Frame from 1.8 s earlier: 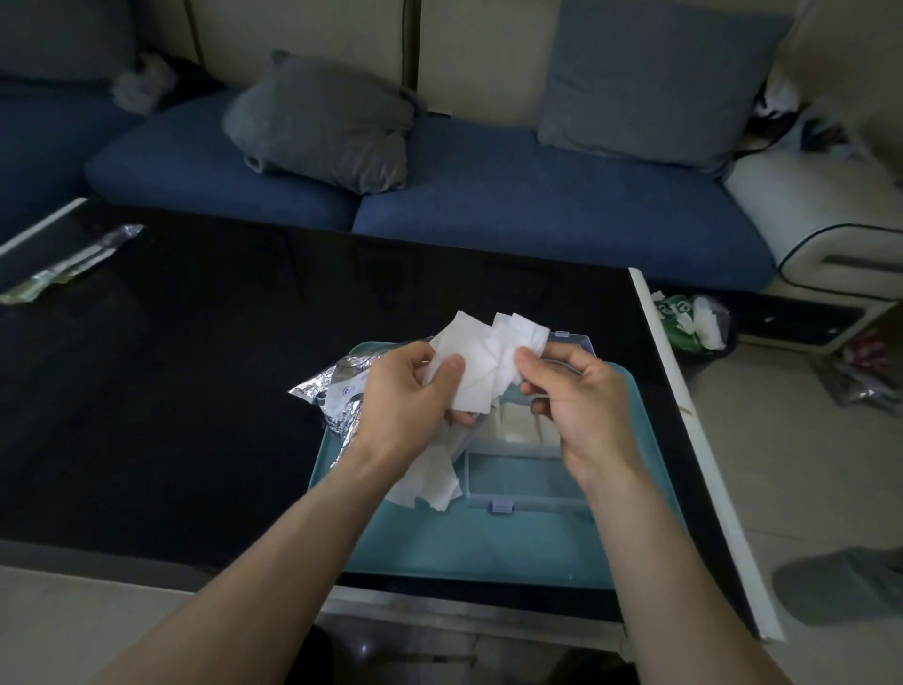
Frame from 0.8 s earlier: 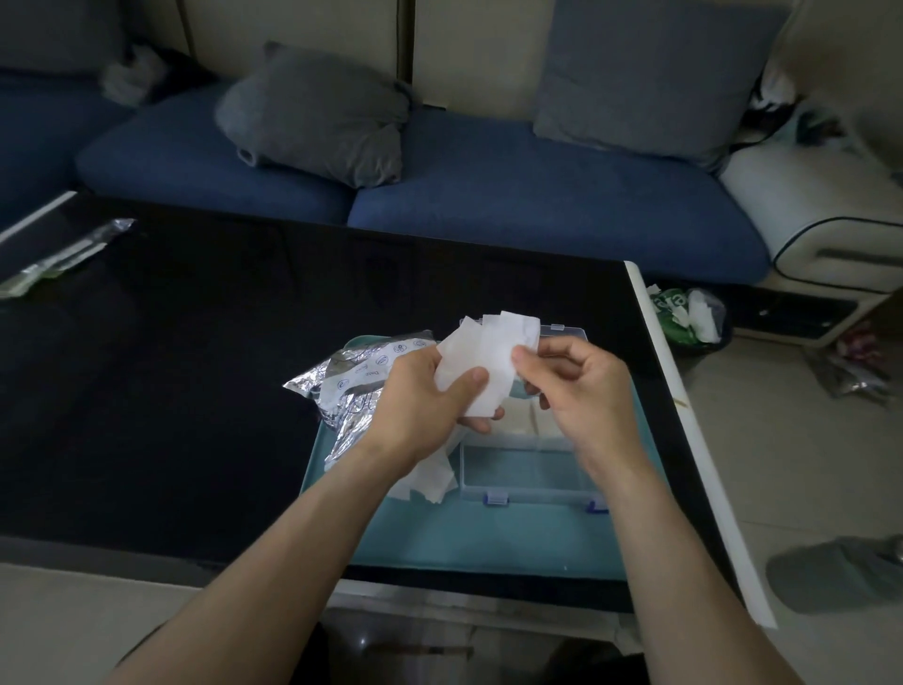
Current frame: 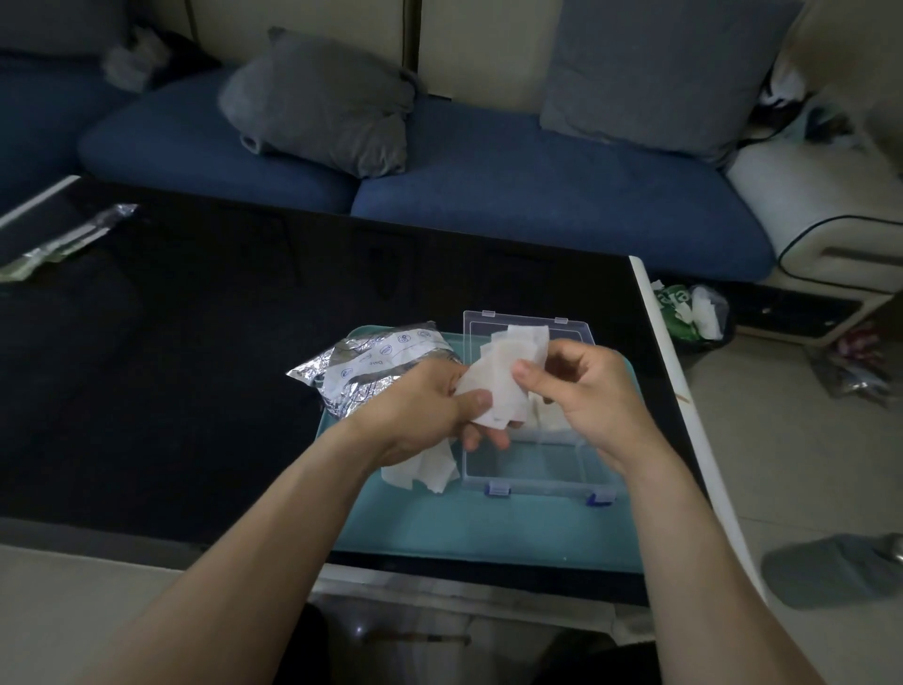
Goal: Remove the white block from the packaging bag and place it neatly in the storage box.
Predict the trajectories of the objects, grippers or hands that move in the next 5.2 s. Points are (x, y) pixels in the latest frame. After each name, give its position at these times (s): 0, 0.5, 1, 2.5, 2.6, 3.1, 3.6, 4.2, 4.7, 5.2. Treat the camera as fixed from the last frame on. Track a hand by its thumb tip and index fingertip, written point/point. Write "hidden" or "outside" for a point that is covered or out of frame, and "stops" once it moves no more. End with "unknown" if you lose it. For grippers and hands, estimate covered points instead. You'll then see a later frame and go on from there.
stack of white pads: (505, 373) (492, 338) (480, 342) (495, 368) (497, 366) (503, 381) (500, 365) (508, 361) (504, 366) (475, 415)
left hand: (486, 398)/(497, 418) (460, 345)/(474, 350) (475, 357)/(489, 356) (483, 334)/(530, 363) (480, 328)/(522, 361) (480, 342)/(479, 374) (469, 335)/(478, 338) (478, 326)/(484, 338) (481, 328)/(480, 349) (522, 367)/(528, 391)
right hand: (513, 368)/(512, 359) (519, 350)/(520, 348) (489, 370)/(511, 370) (517, 344)/(526, 337) (510, 346)/(528, 330) (494, 389)/(488, 333) (507, 354)/(502, 337) (529, 331)/(525, 331) (521, 331)/(523, 332) (495, 401)/(493, 320)

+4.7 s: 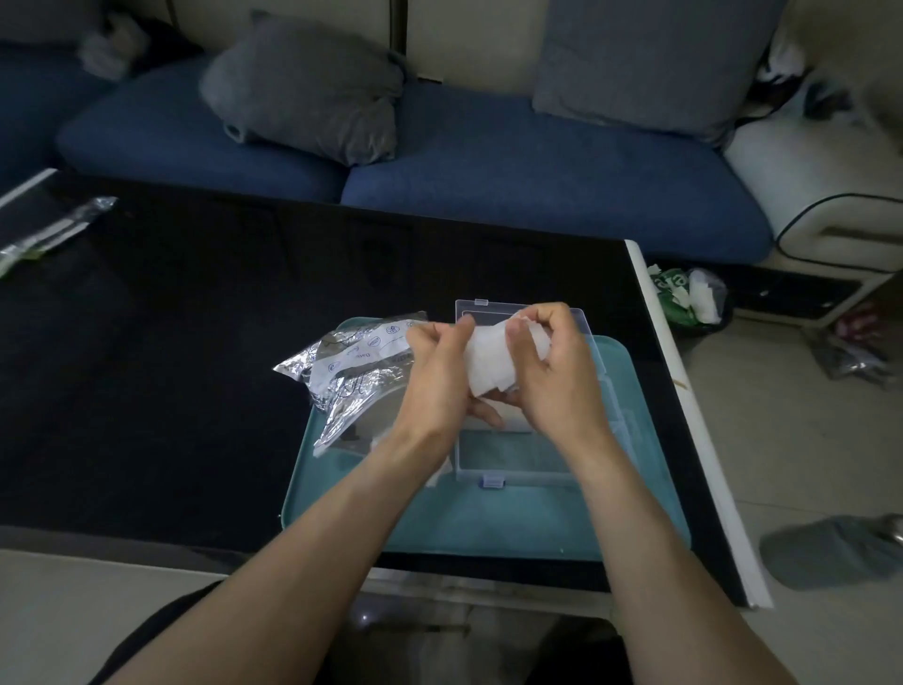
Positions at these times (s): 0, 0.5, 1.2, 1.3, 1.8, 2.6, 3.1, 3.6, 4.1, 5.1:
stack of white pads: (495, 356) (466, 408) (482, 392) (477, 390) (494, 422) (475, 412) (477, 410) (481, 417) (496, 416) (504, 394)
left hand: (470, 318)/(470, 339) (513, 358)/(520, 382) (528, 399)/(531, 387) (524, 398)/(526, 383) (529, 450)/(523, 445) (519, 365)/(532, 375) (531, 395)/(534, 400) (524, 412)/(524, 415) (532, 482)/(535, 457) (491, 436)/(487, 421)
right hand: (512, 319)/(515, 320) (486, 393)/(482, 309) (461, 457)/(460, 333) (461, 466)/(462, 318) (493, 379)/(489, 381) (452, 459)/(468, 313) (450, 459)/(472, 311) (454, 462)/(460, 331) (500, 432)/(494, 417) (509, 382)/(518, 370)

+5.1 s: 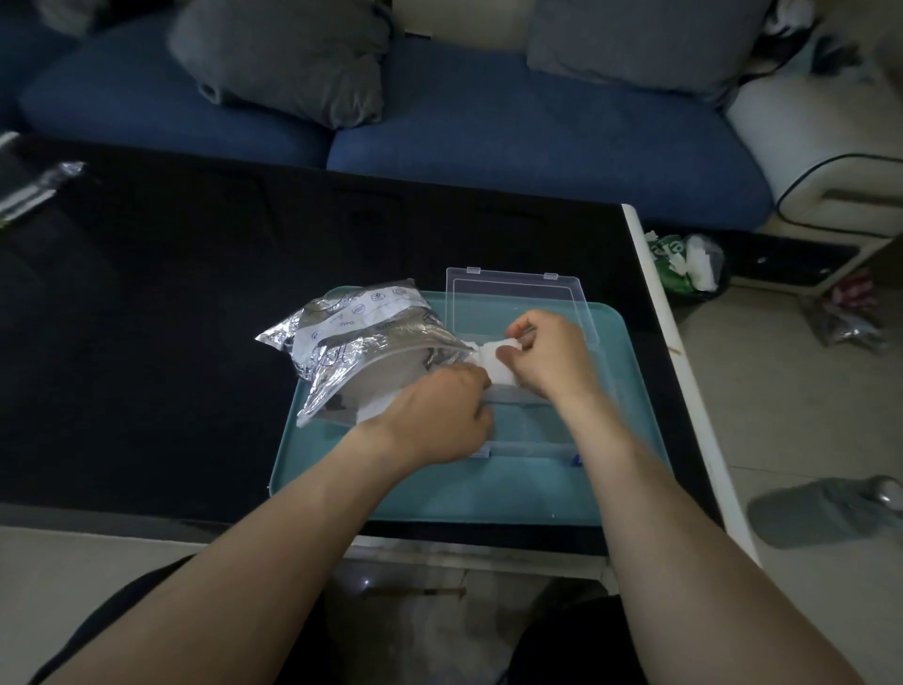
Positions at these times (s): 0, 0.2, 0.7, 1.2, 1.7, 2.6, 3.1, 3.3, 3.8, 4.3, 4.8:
stack of white pads: (495, 362) (491, 362) (479, 363) (491, 365) (483, 367) (480, 365) (483, 361) (483, 364) (480, 364) (474, 377) (484, 362)
silver foil packaging bag: (360, 339) (360, 339) (360, 339) (360, 339) (360, 339) (360, 339) (360, 339) (360, 339) (360, 339) (346, 319) (365, 316)
left hand: (481, 404)/(478, 390) (476, 396)/(469, 386) (453, 386)/(452, 377) (471, 396)/(486, 363) (468, 385)/(467, 376) (464, 379)/(457, 399) (465, 377)/(457, 390) (472, 385)/(467, 380) (457, 361)/(458, 367) (445, 311)/(414, 360) (383, 345)/(387, 327)
right hand: (500, 350)/(509, 338) (497, 354)/(515, 342) (504, 373)/(499, 349) (517, 380)/(516, 353) (483, 378)/(498, 349) (468, 393)/(496, 364) (498, 351)/(497, 348) (501, 357)/(500, 354) (489, 363)/(500, 373) (477, 372)/(471, 365) (401, 428)/(415, 361)

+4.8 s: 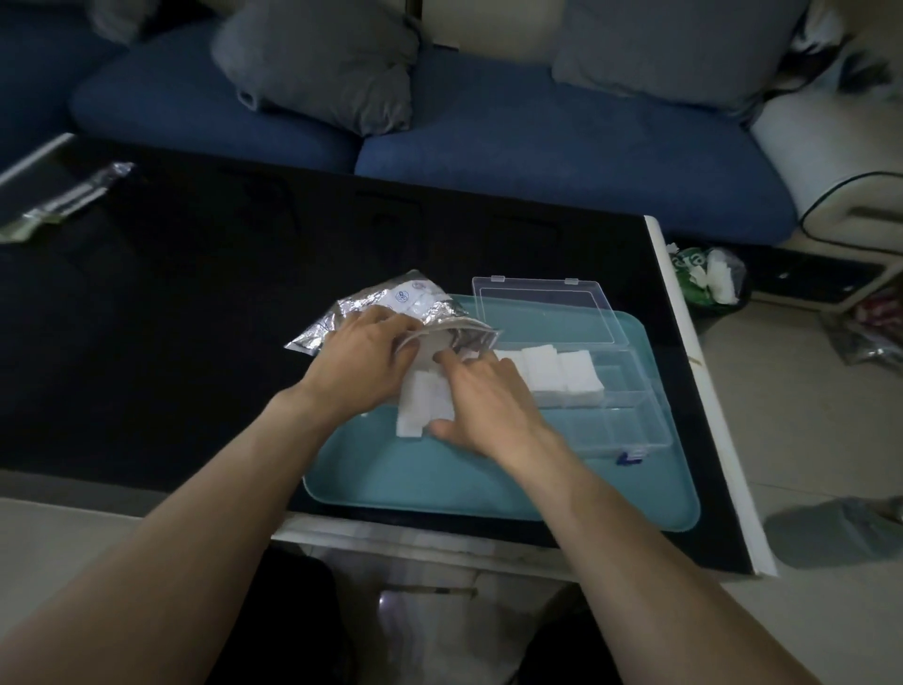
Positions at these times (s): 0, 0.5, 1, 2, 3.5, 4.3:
stack of white pads: (423, 395) (426, 370) (425, 368) (475, 354) (534, 343) (530, 370)
silver foil packaging bag: (398, 315) (398, 311) (403, 315) (411, 320) (372, 328) (372, 328)
left hand: (415, 343)/(417, 326) (395, 355)/(412, 324) (400, 333)/(413, 328) (416, 340)/(402, 321) (484, 328)/(493, 320) (506, 323)/(503, 322)
right hand: (428, 423)/(443, 360) (421, 379)/(436, 361) (430, 364)/(445, 349) (492, 363)/(498, 359) (538, 343)/(539, 301) (529, 366)/(520, 355)

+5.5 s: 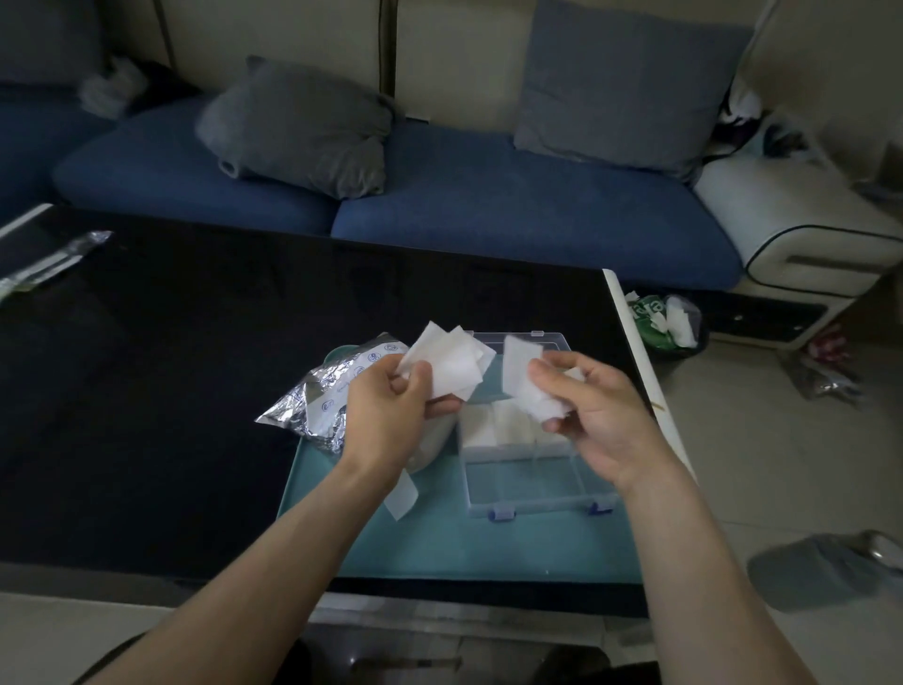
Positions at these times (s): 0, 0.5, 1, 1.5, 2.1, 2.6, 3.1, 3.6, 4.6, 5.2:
stack of white pads: (487, 370) (488, 394) (507, 397) (498, 398) (483, 402) (472, 394) (493, 404) (500, 426) (478, 419) (472, 443)
left hand: (423, 366)/(433, 377) (442, 366)/(459, 386) (457, 367)/(478, 393) (443, 381)/(461, 381) (453, 375)/(457, 380) (444, 377)/(460, 376) (456, 370)/(484, 397) (476, 369)/(501, 428) (494, 420)/(499, 413) (511, 412)/(526, 422)
right hand: (523, 372)/(526, 363) (493, 406)/(503, 403) (508, 405)/(521, 409) (507, 402)/(512, 408) (501, 404)/(517, 392) (482, 391)/(500, 386) (492, 390)/(506, 395) (485, 419)/(502, 421) (511, 396)/(523, 369) (472, 459)/(482, 361)

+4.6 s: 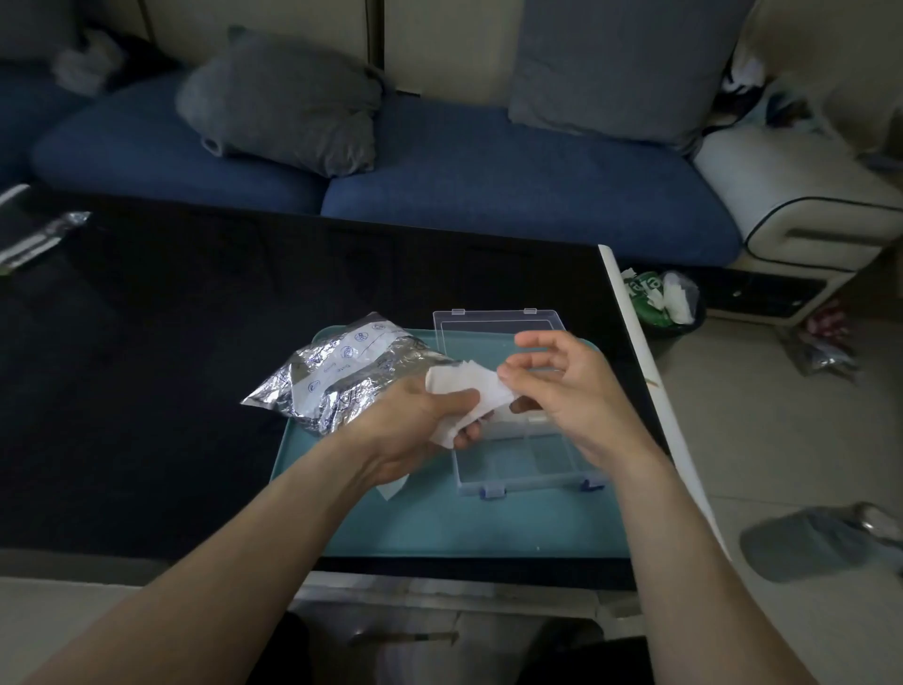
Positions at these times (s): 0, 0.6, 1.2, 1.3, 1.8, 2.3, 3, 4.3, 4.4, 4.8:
stack of white pads: (466, 397) (458, 421) (455, 421) (450, 429) (441, 411) (437, 425) (365, 383) (336, 361) (338, 360) (396, 368)
small bunch of white pads: hidden hidden hidden hidden hidden hidden (409, 429) (427, 371) (439, 360) (477, 355)
silver foil packaging bag: (343, 373) (343, 373) (343, 373) (343, 373) (343, 373) (343, 373) (363, 368) (348, 370) (350, 366) (303, 381)
left hand: (482, 397)/(487, 390) (497, 389)/(514, 398) (503, 407)/(512, 408) (495, 408)/(513, 409) (489, 396)/(511, 401) (480, 392)/(481, 387) (378, 392)/(374, 365) (345, 363)/(337, 381) (359, 360)/(347, 368) (440, 387)/(427, 335)
right hand: (499, 373)/(511, 345) (458, 436)/(469, 337) (447, 452)/(428, 368) (448, 456)/(416, 369) (462, 413)/(458, 365) (411, 458)/(437, 328) (386, 472)/(396, 442) (419, 389)/(445, 371) (432, 377)/(455, 362) (471, 357)/(485, 340)

